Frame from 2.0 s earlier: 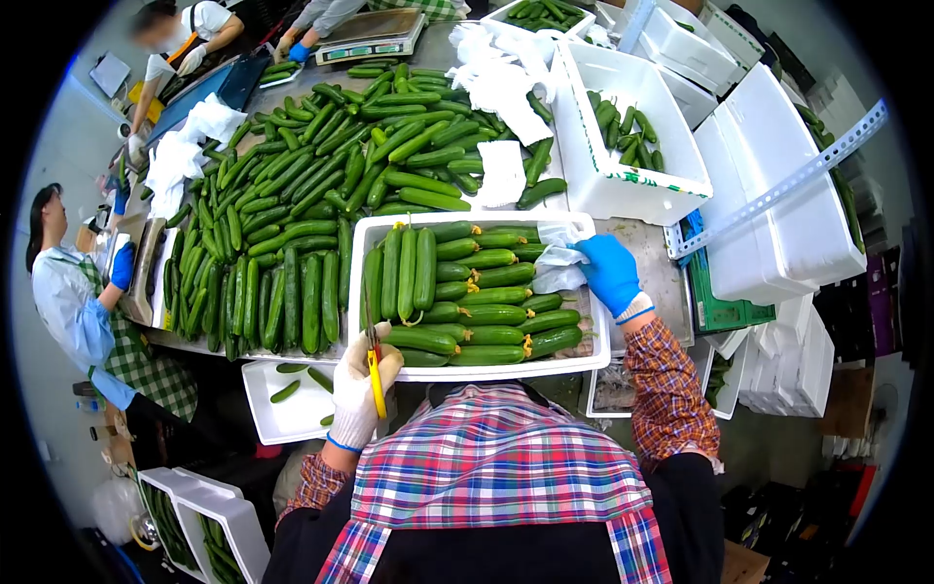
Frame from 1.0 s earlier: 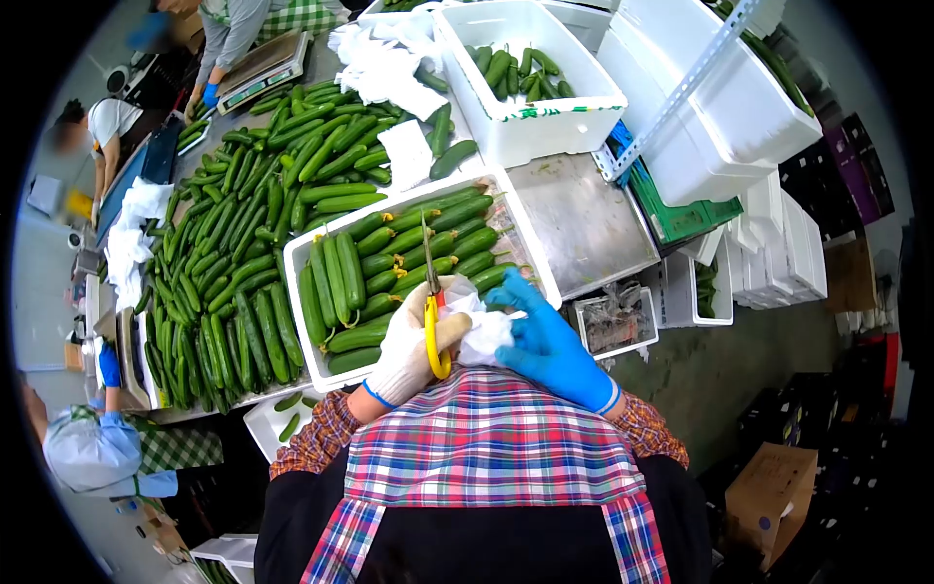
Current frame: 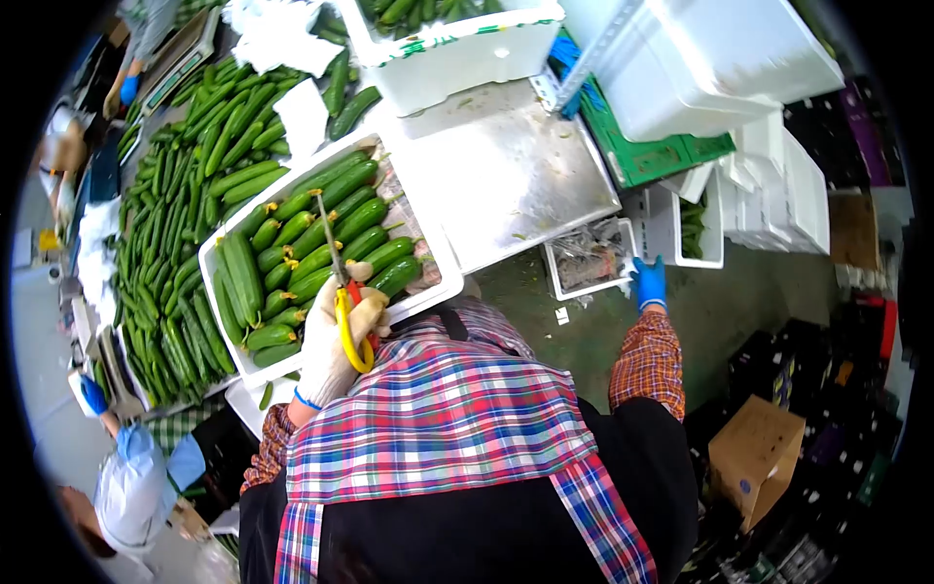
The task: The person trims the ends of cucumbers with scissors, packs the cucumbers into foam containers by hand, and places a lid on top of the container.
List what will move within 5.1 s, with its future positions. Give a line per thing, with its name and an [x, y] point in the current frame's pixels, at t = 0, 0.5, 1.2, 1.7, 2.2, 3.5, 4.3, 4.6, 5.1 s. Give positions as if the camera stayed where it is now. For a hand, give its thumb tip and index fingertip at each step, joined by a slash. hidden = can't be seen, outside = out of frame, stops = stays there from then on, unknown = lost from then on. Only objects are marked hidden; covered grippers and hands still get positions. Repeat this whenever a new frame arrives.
yellow and red scissors: [346, 292] [341, 302] [278, 345] [208, 376] [200, 366] [176, 332] [173, 340] [197, 346] [195, 349]
shallow foam box of cucumbers: [327, 251] [327, 251] [323, 261] [287, 258] stops
pair of green cucumbers: [242, 274] [242, 274] [242, 274] [242, 274] [252, 260] [219, 275] [208, 287] [206, 263] [205, 278]
left hand: [375, 298]/[364, 270] [371, 304]/[357, 279] [288, 354]/[288, 321] [211, 386]/[216, 359] [206, 371]/[207, 352] [187, 336]/[182, 318] [183, 335]/[173, 318] [207, 354]/[185, 329] [205, 357]/[188, 335]
right hand: [635, 261]/[647, 254] [472, 215]/[427, 201] [417, 246]/[419, 227] [242, 267]/[214, 285] [257, 247]/[236, 251] [225, 289]/[190, 264] [220, 298]/[189, 274] [219, 295]/[199, 256] [199, 284]/[194, 267]

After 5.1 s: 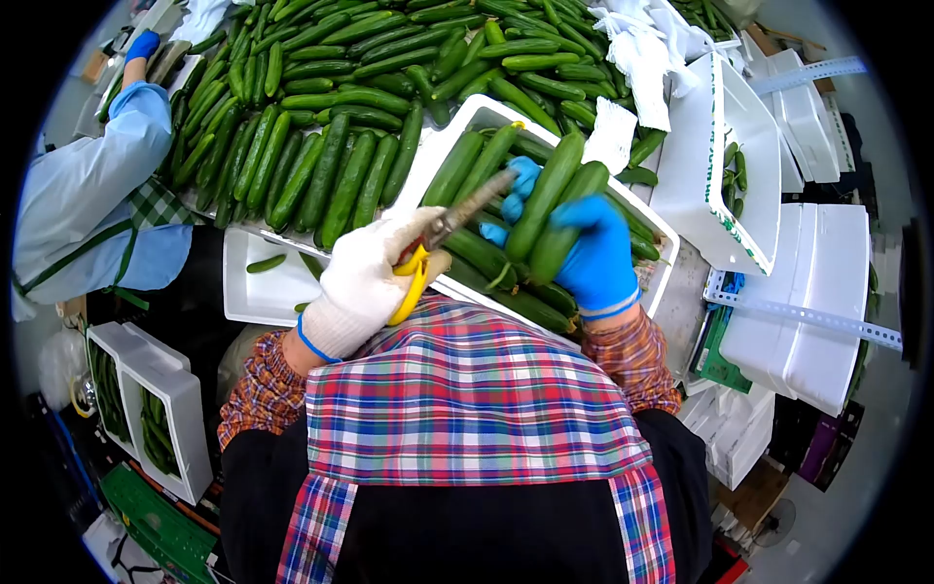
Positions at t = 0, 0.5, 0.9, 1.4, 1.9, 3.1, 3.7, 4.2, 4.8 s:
yellow and red scissors: [433, 237] [449, 243] [455, 245] [514, 231] [491, 210] [370, 251] [363, 252] [371, 247] [389, 231]
pair of green cucumbers: [556, 209] [584, 217] [570, 220] [538, 204] [529, 224] [421, 71] [382, 87] stops
pair of green cucumbers: [487, 164] [487, 164] [487, 164] [487, 164] [487, 164] [487, 164] [506, 141] [493, 168] [511, 205]
left hand: [441, 259]/[444, 214] [428, 250]/[456, 206] [429, 254]/[459, 211] [506, 250]/[520, 200] [493, 242]/[500, 194] [397, 280]/[398, 238] [390, 283]/[390, 240] [395, 280]/[395, 238] [415, 272]/[417, 224]
right hand: [560, 213]/[529, 168] [606, 198]/[557, 162] [592, 198]/[544, 168] [565, 198]/[526, 180] [561, 199]/[533, 181] [463, 69]/[447, 67] [502, 180]/[494, 159] [453, 163]/[463, 173] [540, 162]/[492, 145]

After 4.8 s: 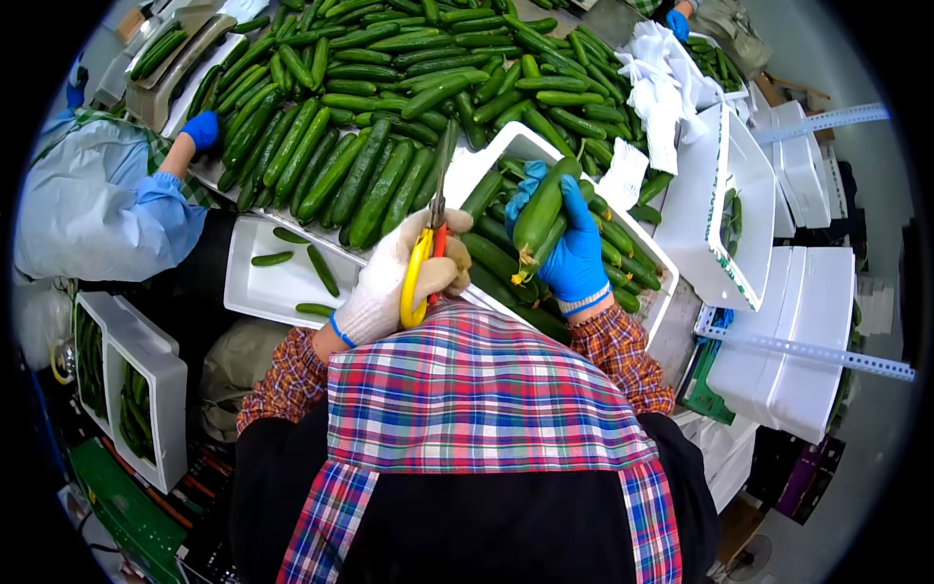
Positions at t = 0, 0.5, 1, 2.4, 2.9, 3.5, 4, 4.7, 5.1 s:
yellow and red scissors: [435, 226] [467, 227] [457, 213] [453, 228] [429, 214] [444, 209] [456, 219] [465, 251] [467, 259]
pair of green cucumbers: [544, 219] [559, 222] [534, 249] [544, 227] [537, 224] [521, 244] [521, 257] [591, 240] [590, 249]
left hand: [458, 266]/[459, 225] [501, 263]/[490, 216] [480, 261]/[489, 217] [484, 278]/[471, 238] [458, 253]/[467, 216] [478, 249]/[476, 208] [491, 252]/[488, 216] [459, 270]/[473, 223] [455, 277]/[474, 237]
right hand: [574, 184]/[533, 164] [564, 196]/[545, 174] [548, 209]/[520, 196] [547, 202]/[546, 181] [561, 188]/[538, 176] [550, 199]/[525, 186] [546, 213]/[519, 196] [550, 259]/[551, 222] [547, 270]/[553, 230]

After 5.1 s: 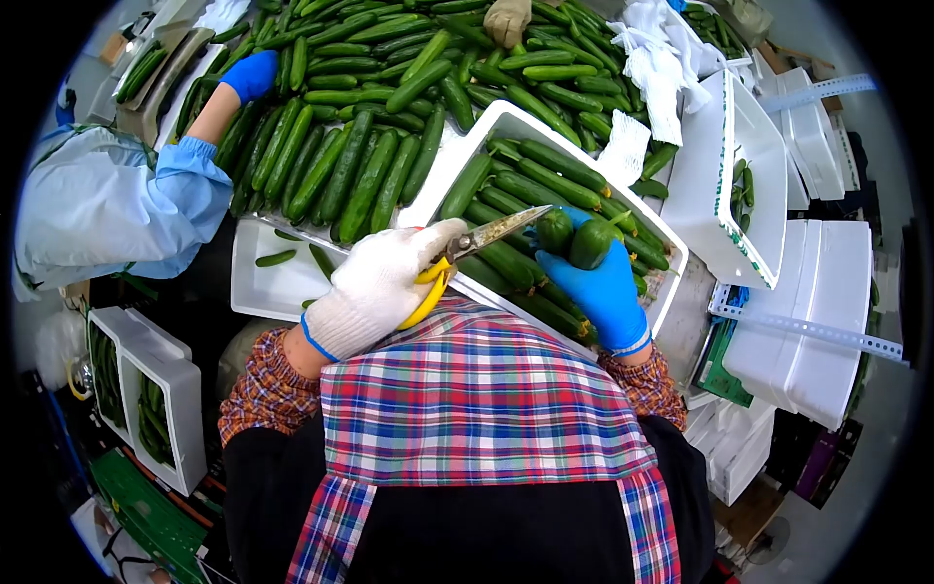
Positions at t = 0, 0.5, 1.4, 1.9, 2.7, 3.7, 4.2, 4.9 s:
yellow and red scissors: [452, 251] [457, 253] [420, 253] [391, 246] [380, 261] [391, 260] [395, 247] [388, 251]
pair of green cucumbers: [574, 237] [562, 247] [532, 123] [501, 42] hidden hidden hidden hidden
pair of green cucumbers: [466, 187] [466, 187] [466, 187] [466, 187] [466, 187] [462, 212] [500, 239] [498, 223]
left hand: [442, 271]/[459, 228] [442, 268]/[463, 219] [436, 274]/[434, 231] [416, 269]/[411, 231] [409, 279]/[404, 242] [418, 281]/[414, 244] [419, 271]/[417, 233] [411, 275]/[410, 237]
right hand: [541, 258]/[546, 213] [542, 264]/[541, 219] [535, 90]/[509, 90] [537, 47]/[520, 48] [498, 180]/[481, 159] [465, 225]/[468, 198] [522, 238]/[495, 215] [494, 226]/[493, 183]

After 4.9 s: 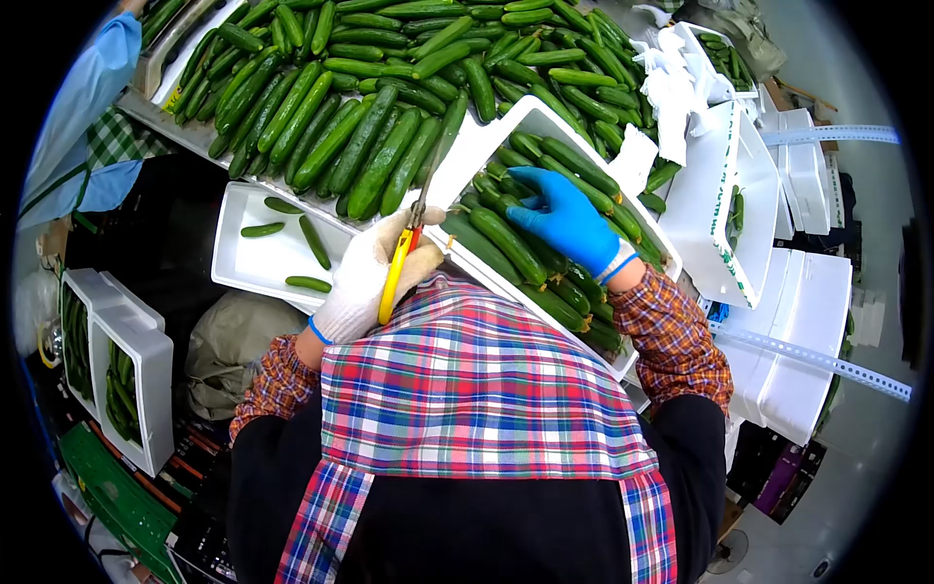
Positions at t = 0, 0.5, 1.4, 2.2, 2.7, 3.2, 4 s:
yellow and red scissors: [413, 226] [422, 226] [486, 198] [492, 195] [493, 187] [508, 211] [535, 221]
pair of green cucumbers: [537, 212] [504, 222] [586, 223] [598, 191] [586, 195] [563, 194] [550, 204]
left hand: [437, 253]/[436, 215] [443, 251]/[444, 219] [519, 242]/[508, 186] [532, 245]/[516, 192] [533, 236]/[521, 191] [550, 223]/[539, 198] [554, 256]/[551, 217]
right hand: [516, 216]/[516, 175] [482, 249]/[491, 205] [613, 190]/[599, 157] [627, 169]/[623, 140] [616, 174]/[615, 143] [581, 176]/[557, 150] [575, 179]/[548, 159]

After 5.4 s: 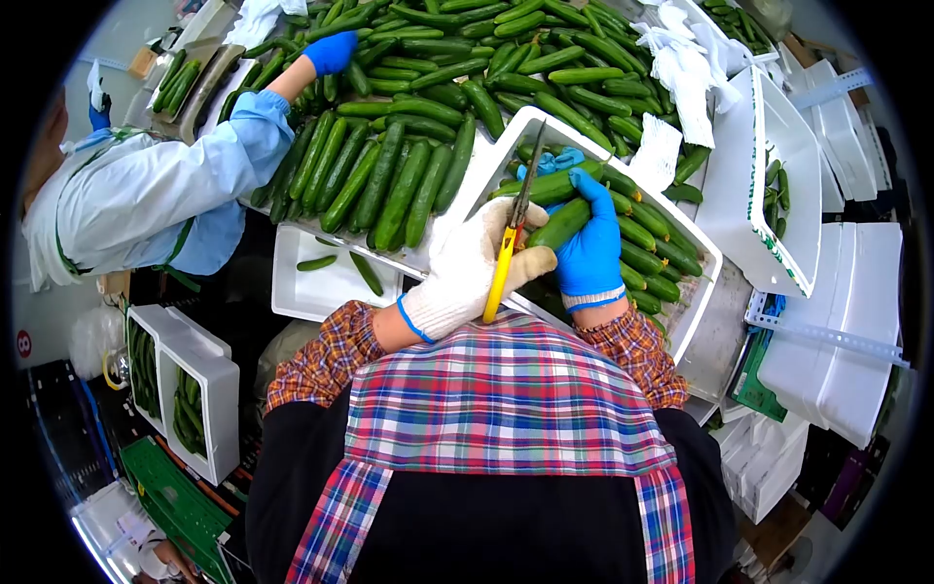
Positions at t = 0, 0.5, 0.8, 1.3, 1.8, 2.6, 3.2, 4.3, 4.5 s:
yellow and red scissors: [514, 226] [476, 250] [490, 256] [500, 269] [478, 260] [405, 257] [424, 256] [385, 207] [401, 235]
pair of green cucumbers: [555, 204] [611, 240] [596, 248] [587, 240] [597, 260] [469, 57] hidden hidden hidden
left hand: [547, 264]/[530, 222] [480, 268]/[490, 219] [486, 273]/[497, 229] [488, 282]/[504, 240] [492, 280]/[490, 236] [431, 272]/[428, 241] [447, 273]/[444, 240] [406, 218]/[389, 186] [418, 230]/[402, 197]
right hand: [584, 178]/[567, 158] [591, 233]/[588, 188] [571, 261]/[574, 212] [569, 256]/[566, 198] [596, 235]/[566, 185] [557, 45]/[527, 42] [514, 218]/[518, 186] [499, 326]/[500, 312] [499, 385]/[496, 369]

